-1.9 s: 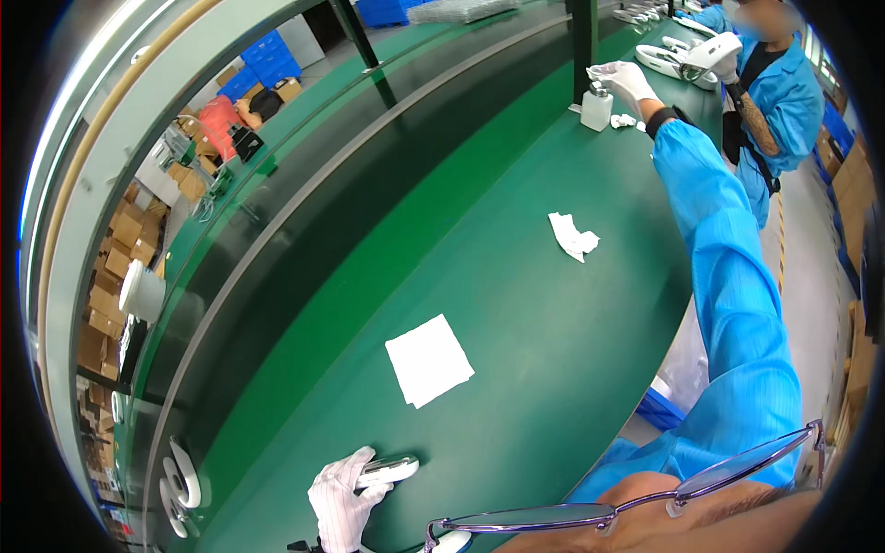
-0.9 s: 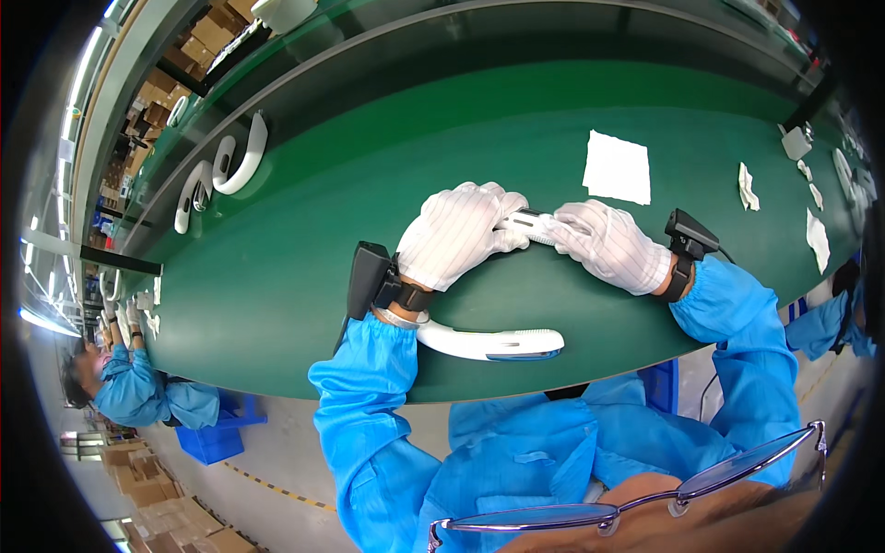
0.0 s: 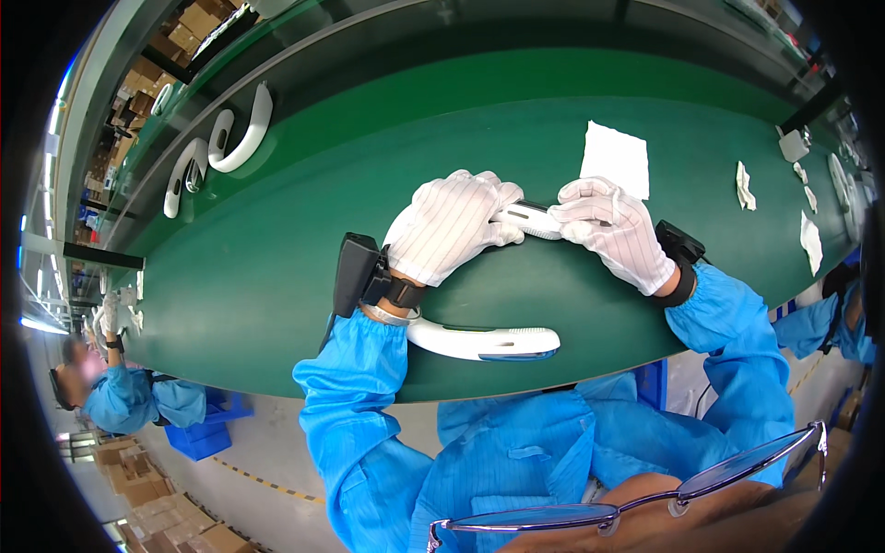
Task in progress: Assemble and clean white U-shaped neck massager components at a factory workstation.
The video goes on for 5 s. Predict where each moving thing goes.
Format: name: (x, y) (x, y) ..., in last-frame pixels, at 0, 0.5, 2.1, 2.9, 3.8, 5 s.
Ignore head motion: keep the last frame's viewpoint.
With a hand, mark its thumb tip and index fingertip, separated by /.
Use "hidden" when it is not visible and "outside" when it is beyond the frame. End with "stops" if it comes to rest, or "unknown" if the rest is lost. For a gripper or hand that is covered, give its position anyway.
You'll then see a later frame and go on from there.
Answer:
white U-shaped neck massager: (418, 330) (416, 331) (413, 332) (415, 332) (409, 332) (393, 339)
crumpled white wiping cloth: (560, 216) (541, 211) (551, 211) (562, 225) (560, 229) hidden
left hand: (519, 236)/(507, 202) (516, 235)/(510, 201) (516, 231)/(508, 200) (515, 233)/(507, 201) (512, 237)/(504, 199) (423, 226)/(407, 202)
right hand: (565, 239)/(557, 216) (540, 214)/(530, 209) (537, 205)/(530, 204) (555, 203)/(538, 193) (550, 217)/(532, 194) (657, 283)/(643, 259)

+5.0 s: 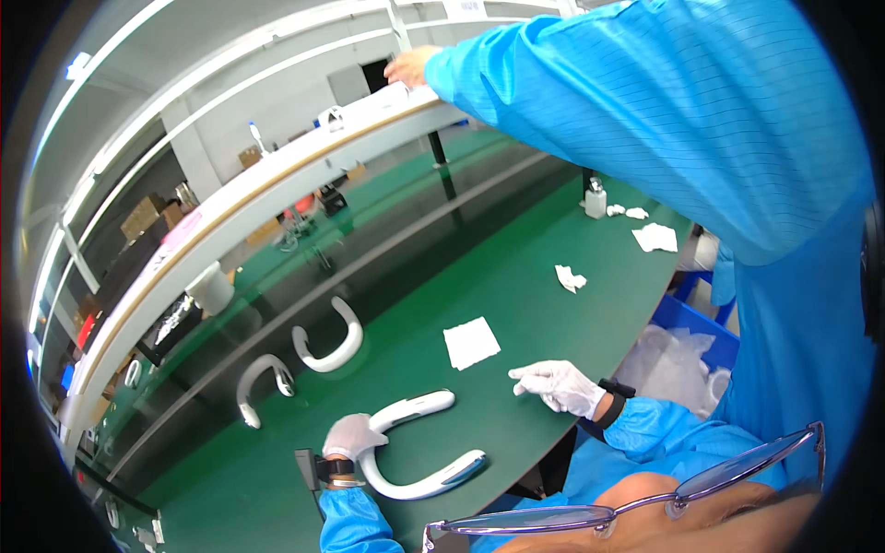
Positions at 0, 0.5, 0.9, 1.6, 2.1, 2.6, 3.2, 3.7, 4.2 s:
white U-shaped neck massager: (368, 459) (335, 463) (294, 400) (399, 277) (422, 269) (453, 256) (750, 99) hidden hidden
white U-shaped neck massager: (259, 365) (259, 365) (259, 365) (259, 365) (259, 365) (259, 365) (259, 365) (259, 365) (339, 295)
left hand: (383, 440)/(368, 431) (369, 391)/(345, 388) (306, 315)/(309, 278) (401, 326)/(415, 299) (514, 286)/(544, 255) (533, 288)/(566, 242) (473, 353)/(464, 351) (407, 316)/(397, 321) (352, 326)/(344, 336)
right hand: (526, 380)/(515, 376) (466, 462)/(447, 416) (445, 413)/(428, 378) (509, 349)/(503, 310) (518, 376)/(510, 335) (549, 367)/(546, 316) (739, 249)/(733, 242) (541, 369)/(541, 368) (524, 333)/(522, 335)

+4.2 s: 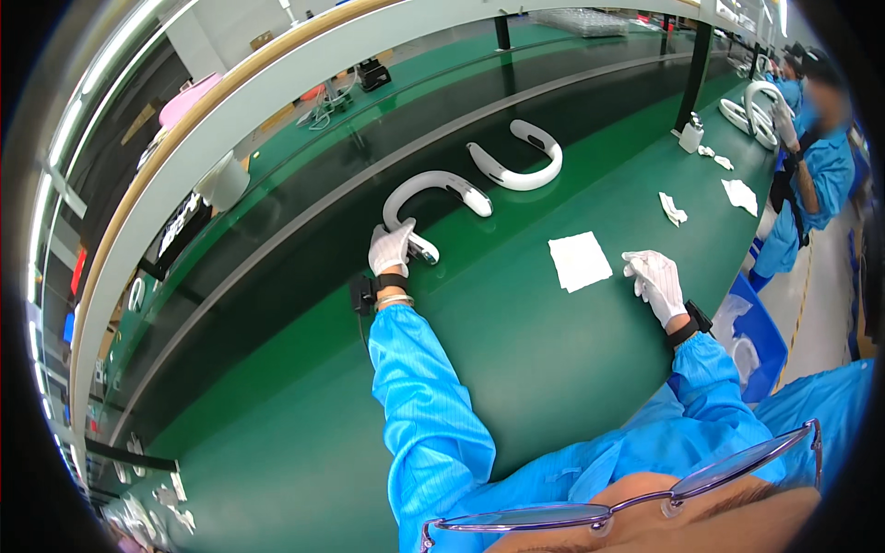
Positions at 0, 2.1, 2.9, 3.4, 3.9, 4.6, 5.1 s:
white U-shaped neck massager: (419, 182) (805, 475) (493, 485) (508, 467) (518, 425) (539, 412) (487, 417)
left hand: (411, 220)/(396, 231) (460, 253)/(428, 232) (398, 396)/(372, 361) (411, 406)/(378, 369) (408, 395)/(372, 365) (417, 384)/(388, 356) (405, 378)/(378, 362)
right hand: (636, 260)/(626, 260) (567, 241)/(549, 220) (678, 137)/(655, 114) unknown

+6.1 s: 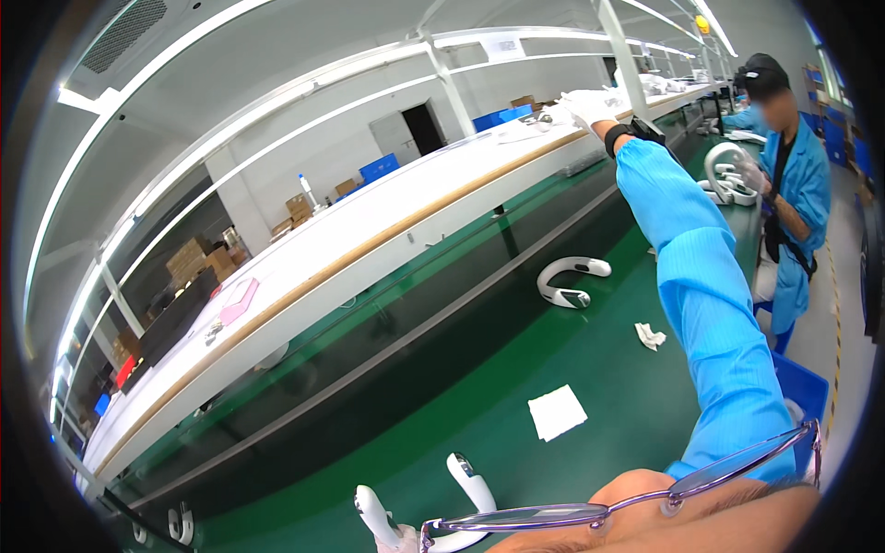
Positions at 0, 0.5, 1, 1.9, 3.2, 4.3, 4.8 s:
white U-shaped neck massager: (459, 539) (469, 551) (479, 540) (497, 548) (480, 549) stops
white U-shaped neck massager: (560, 113) (506, 132) (476, 101) outside hidden hidden hidden
left hand: (408, 528)/(389, 517) (416, 537)/(417, 542) (421, 535)/(404, 543) outside/(324, 542) (424, 532)/(395, 533) (520, 529)/(496, 538) (517, 529)/(494, 538)
right hand: (561, 107)/(562, 106) (521, 137)/(529, 131) (545, 131)/(537, 119) (462, 491)/(429, 482) (571, 476)/(537, 456) (482, 503)/(466, 493) (479, 496)/(463, 486)

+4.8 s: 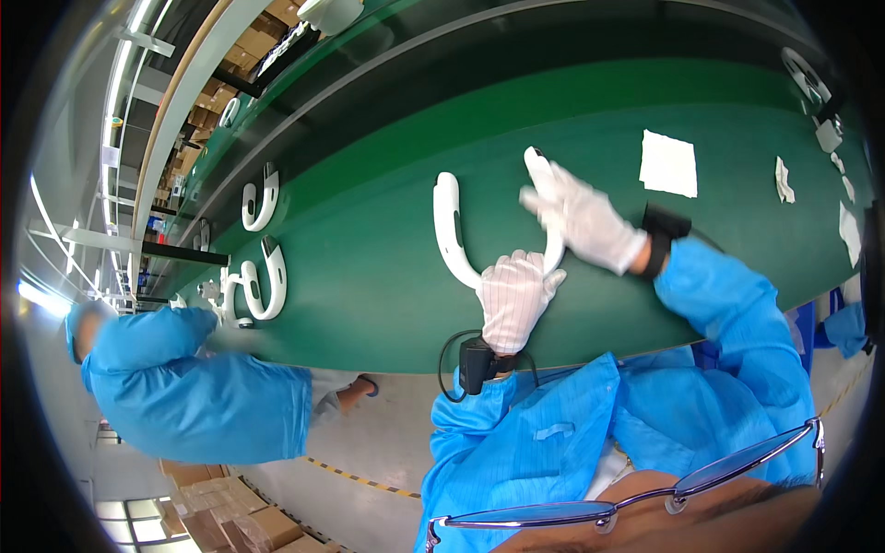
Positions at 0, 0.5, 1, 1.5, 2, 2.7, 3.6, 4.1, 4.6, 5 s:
white U-shaped neck massager: (512, 282) (496, 275) (504, 275) (520, 292) (551, 297) (549, 278) (524, 276) (510, 292) (506, 311) (502, 305)
crumpled white wiping cloth: hidden (561, 136) (480, 204) (492, 198) (534, 163) hidden hidden hidden (556, 191) (550, 220)
left hand: (560, 277)/(532, 274) (555, 262)/(533, 249) (544, 276)/(524, 270) (555, 300)/(541, 295) (572, 296)/(562, 296) (504, 277)/(414, 257) (497, 269)/(410, 266) (503, 270)/(414, 263) (456, 267)/(416, 237) (452, 256)/(440, 241)
right hand: (543, 213)/(530, 190) (557, 110)/(546, 113) (519, 241)/(493, 220) (531, 263)/(504, 225) (551, 178)/(522, 135) (520, 312)/(503, 275) (542, 282)/(509, 274) (545, 285)/(515, 278) (574, 197)/(543, 184) (582, 216)/(558, 204)

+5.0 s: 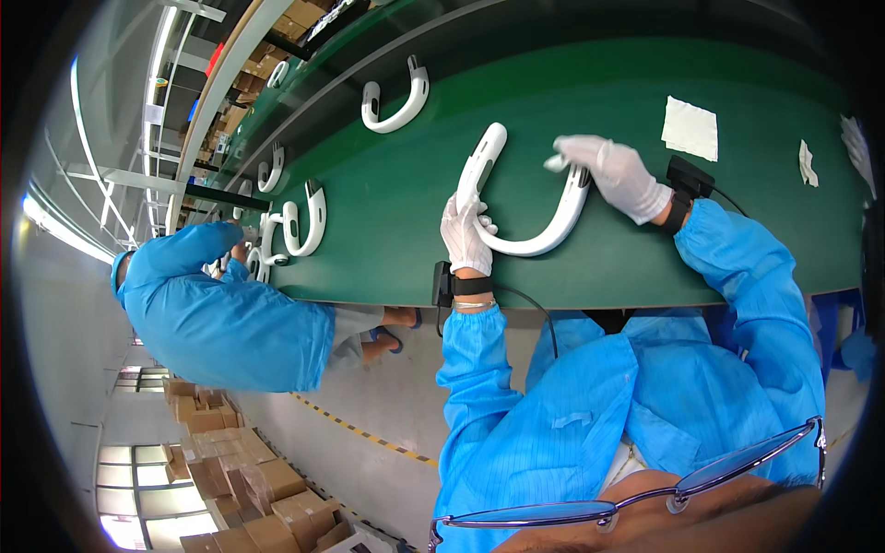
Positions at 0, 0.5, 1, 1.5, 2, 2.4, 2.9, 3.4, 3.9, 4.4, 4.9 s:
white U-shaped neck massager: (517, 247) (511, 252) (521, 251) (524, 254) (514, 254) (524, 251) (506, 264) (504, 256) (484, 214) (494, 153) outside
crumpled white wiping cloth: (557, 162) (524, 251) (558, 188) (580, 143) (490, 239) (466, 176) (481, 142) (504, 90) (572, 185) stops
left hand: (474, 198)/(466, 187) (475, 197)/(465, 184) (479, 199)/(469, 182) (446, 197)/(474, 190) (450, 199)/(475, 197) (469, 197)/(481, 195) (485, 217)/(493, 197) (489, 228)/(502, 211) (472, 189)/(484, 174) (465, 122)/(482, 106) (500, 150)/(502, 144)
right hand: (588, 162)/(565, 149) (552, 265)/(534, 258) (575, 203)/(561, 191) (603, 139)/(581, 121) (500, 251)/(495, 243) (468, 163)/(465, 164) (497, 163)/(489, 150) (537, 105)/(523, 91) (589, 154)/(563, 87) (622, 169)/(620, 157) (670, 38)/(676, 26)

